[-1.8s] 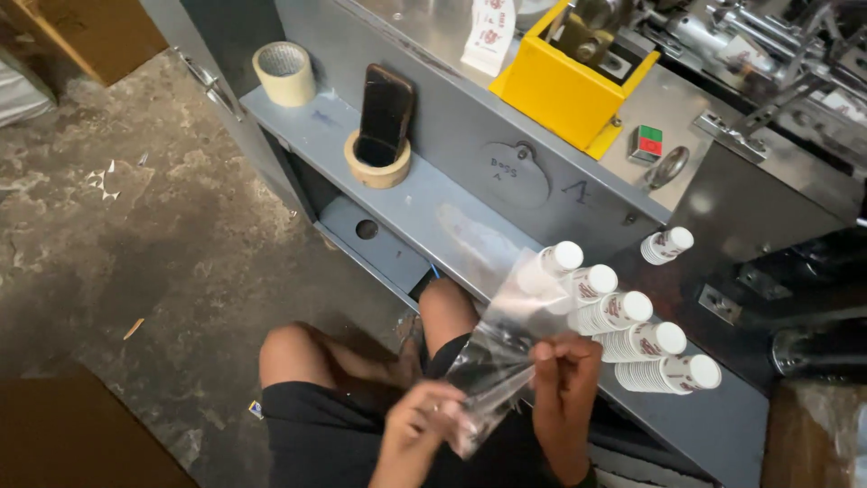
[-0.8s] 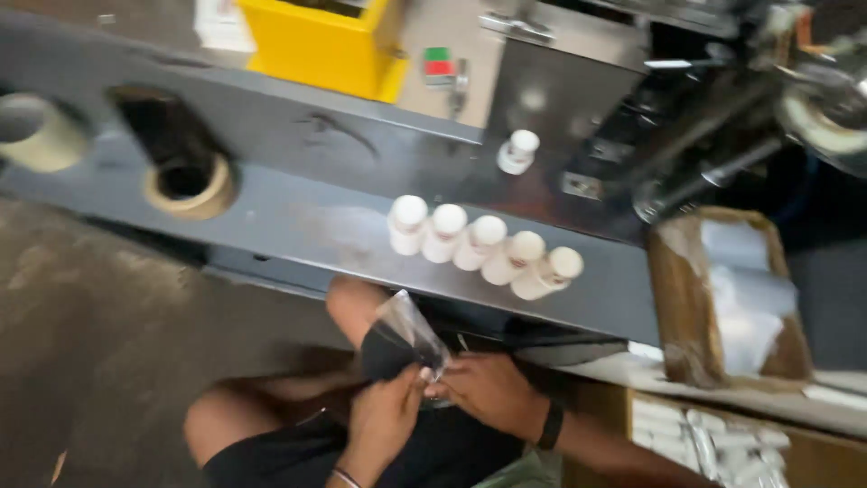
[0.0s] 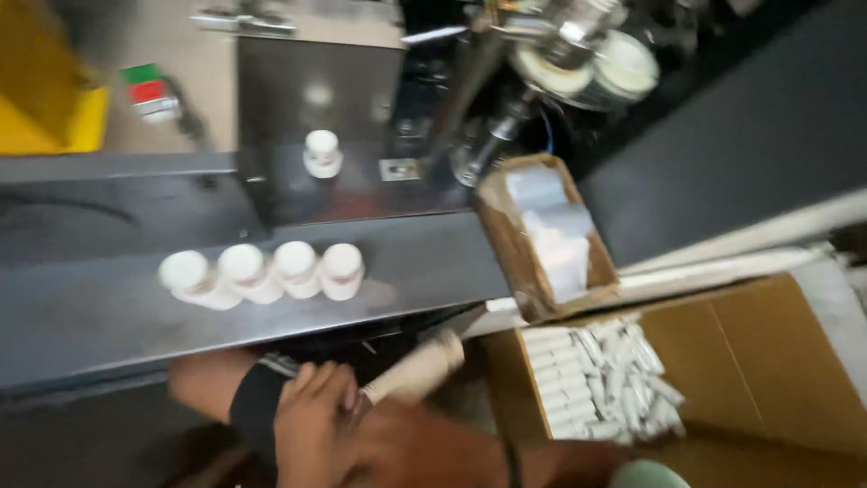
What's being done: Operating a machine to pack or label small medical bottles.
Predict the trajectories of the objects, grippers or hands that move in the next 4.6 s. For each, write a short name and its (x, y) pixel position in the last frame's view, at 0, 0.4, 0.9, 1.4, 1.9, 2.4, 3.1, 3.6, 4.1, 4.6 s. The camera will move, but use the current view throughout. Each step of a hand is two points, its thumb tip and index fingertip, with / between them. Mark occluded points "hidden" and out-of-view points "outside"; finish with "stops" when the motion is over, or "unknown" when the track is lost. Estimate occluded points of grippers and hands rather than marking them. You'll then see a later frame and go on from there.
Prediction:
stack of white paper cups: (410, 373) (346, 411) hidden hidden hidden hidden hidden hidden hidden hidden
stack of white paper cups: (341, 271) (341, 271) (341, 271) (341, 271) (341, 271) (341, 271) (341, 271) (341, 271) (341, 271) (379, 335)
clear plastic sleeve: (417, 366) (347, 411) hidden hidden hidden hidden hidden hidden hidden hidden
clear plastic sleeve: hidden hidden hidden (576, 252) (520, 367) (432, 311) (297, 397) (320, 372) (350, 313) (381, 332)
left hand: (361, 411)/(348, 394) (341, 414)/(325, 386) (410, 416)/(410, 401) (426, 425)/(421, 400) (517, 403)/(484, 334) (380, 375)/(388, 364) (335, 392)/(333, 395) (333, 409)/(330, 410) (354, 347)/(356, 314) (349, 373)/(338, 354)
right hand: (360, 466)/(356, 443) (356, 423)/(362, 395) (595, 343)/(560, 329) (579, 260)/(589, 257) (534, 366)/(527, 349) (465, 263)/(482, 249) (363, 416)/(366, 387) (371, 397)/(380, 403) (378, 283)/(365, 267) (351, 431)/(358, 409)

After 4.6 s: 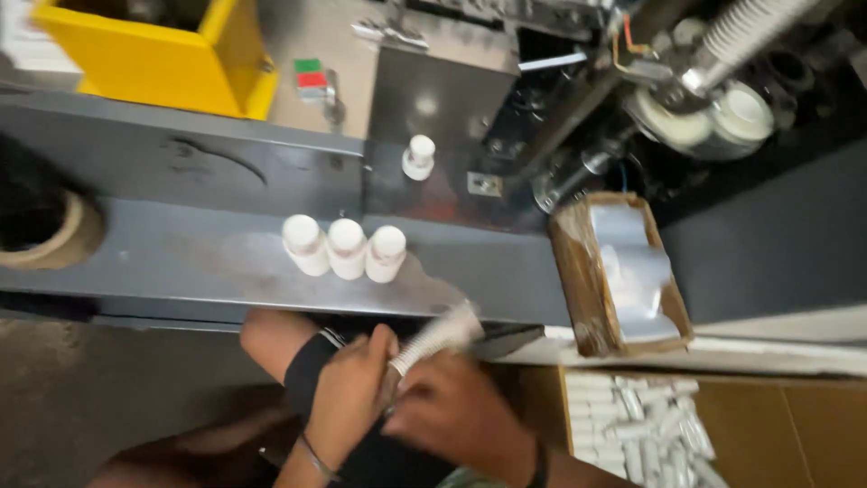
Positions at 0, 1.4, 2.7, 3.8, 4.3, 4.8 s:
stack of white paper cups: (386, 253) (386, 253) (386, 253) (386, 253) (396, 343) (353, 440)
clear plastic sleeve: hidden (645, 306) (237, 402) (396, 284) (397, 339) (339, 448)
clear plastic sleeve: hidden hidden (388, 361) hidden hidden (387, 464)
left hand: (398, 369)/(392, 349) (618, 384)/(596, 323) (255, 441)/(251, 456) (363, 308)/(368, 279) (357, 375)/(349, 358) (357, 411)/(341, 378)
right hand: (397, 421)/(407, 402) (676, 310)/(693, 308) (382, 361)/(392, 335) (410, 254)/(387, 238) (371, 424)/(374, 406) (361, 389)/(353, 383)

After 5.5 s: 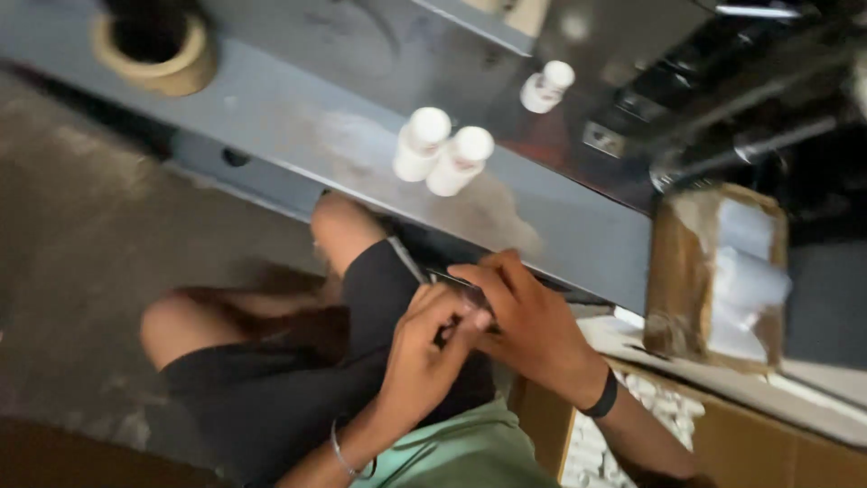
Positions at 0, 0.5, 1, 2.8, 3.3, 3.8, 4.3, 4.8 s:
stack of white paper cups: hidden hidden hidden hidden hidden (543, 210) (459, 137) (434, 137)
few nested white paper cups: hidden hidden hidden hidden hidden (401, 247) (387, 230) (408, 228)
clear plastic sleeve: (454, 291) (406, 272) (404, 258) hidden hidden hidden hidden hidden
left hand: (480, 320)/(469, 309) (437, 317)/(425, 321) (426, 309)/(424, 312) unknown
right hand: (464, 336)/(462, 272) (452, 320)/(463, 297) (427, 323)/(429, 313) outside unknown

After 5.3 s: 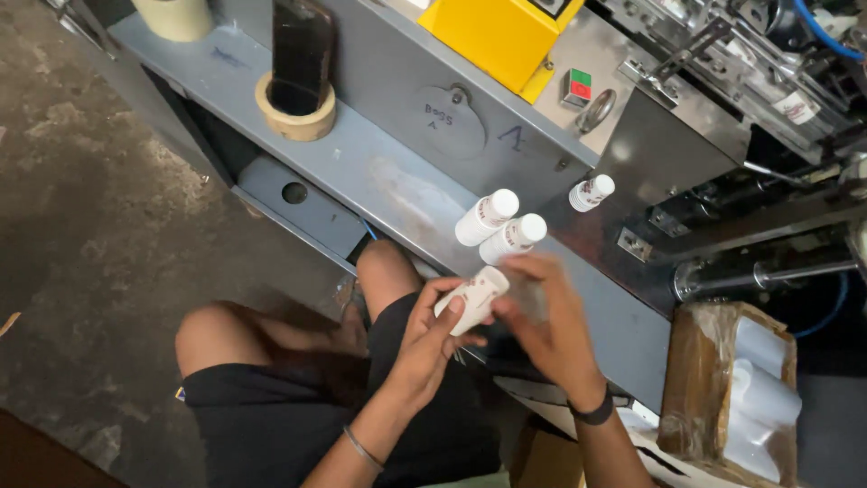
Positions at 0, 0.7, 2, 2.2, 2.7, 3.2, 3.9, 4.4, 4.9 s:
short stack of printed paper cups: (591, 192) (591, 192) (591, 192) (577, 198) (525, 294) (579, 223) stops
few nested white paper cups: (470, 300) (460, 275) (450, 291) (455, 298) (493, 314) (557, 233) stops
clear plastic sleeve: hidden hidden hidden hidden hidden hidden (760, 484) (536, 370) (479, 367)
left hand: (456, 299)/(462, 286) (458, 274)/(459, 260) (450, 294)/(447, 281) (461, 303)/(455, 284) (465, 308)/(488, 296) (491, 388)/(480, 376) (502, 405)/(491, 396) (494, 385)/(496, 374) (442, 347)/(427, 341)
right hand: (504, 291)/(518, 261) (534, 231)/(584, 189) (582, 204)/(620, 176) (570, 201)/(597, 176) (506, 314)/(536, 272) (660, 331)/(685, 319) (780, 471)/(789, 473) (568, 339)/(580, 343) (517, 324)/(520, 334)

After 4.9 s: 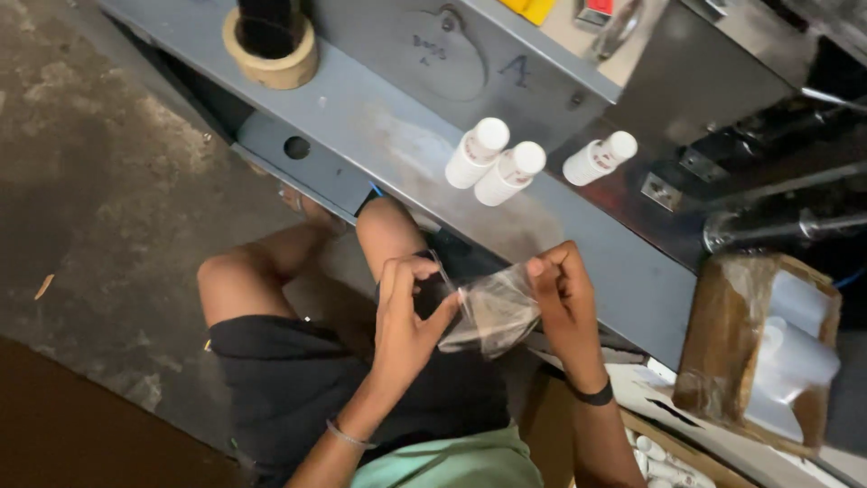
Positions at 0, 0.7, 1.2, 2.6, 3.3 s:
stack of white paper cups: (509, 174) (509, 174) (509, 174) (527, 179) (428, 282)
clear plastic sleeve: (493, 310) (421, 282) (423, 300) (532, 170) (433, 274)
left hand: (453, 291)/(437, 284) (426, 294)/(402, 310) (418, 320)/(427, 325) (491, 241)/(493, 200) (438, 280)/(450, 254)
right hand: (536, 264)/(540, 274) (426, 313)/(431, 299) (427, 323)/(427, 313) (540, 201)/(542, 182) (453, 257)/(458, 246)

